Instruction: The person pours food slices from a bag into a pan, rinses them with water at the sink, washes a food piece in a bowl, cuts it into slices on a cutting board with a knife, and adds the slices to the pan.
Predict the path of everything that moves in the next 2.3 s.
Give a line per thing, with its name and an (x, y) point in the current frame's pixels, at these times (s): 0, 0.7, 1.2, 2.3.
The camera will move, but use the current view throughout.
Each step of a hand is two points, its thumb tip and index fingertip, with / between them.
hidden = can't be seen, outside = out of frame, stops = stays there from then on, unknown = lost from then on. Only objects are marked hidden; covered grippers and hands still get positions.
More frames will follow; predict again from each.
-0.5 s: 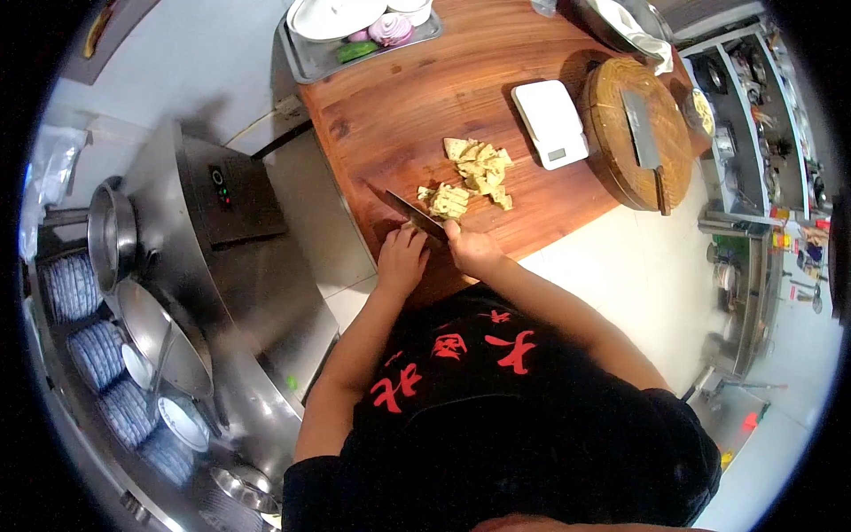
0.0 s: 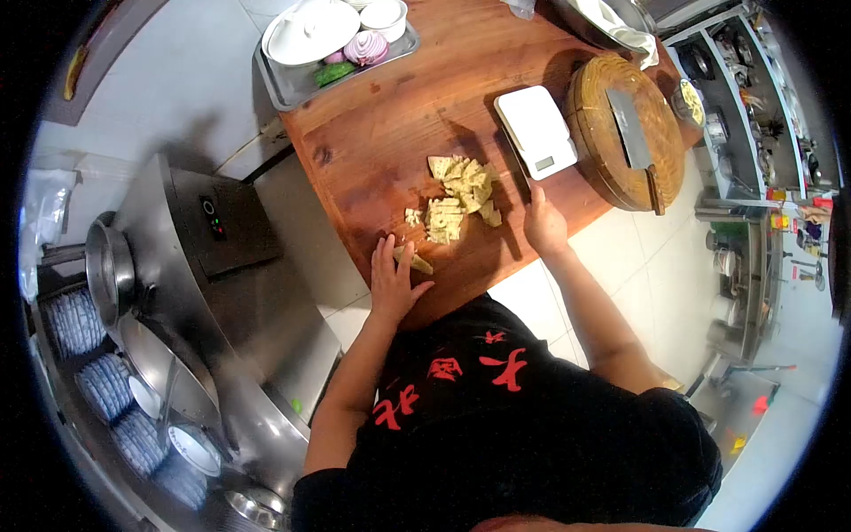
steel cleaver with metal handle: (515, 158) (533, 226) (491, 222) outside
pile of pale yellow food slices: (455, 196) (455, 199) (451, 194) outside
left hand: (429, 280)/(412, 244) (470, 226)/(457, 179) (479, 222)/(466, 209) outside
right hand: (525, 207)/(530, 190) (533, 252)/(538, 245) (490, 253)/(493, 238) outside

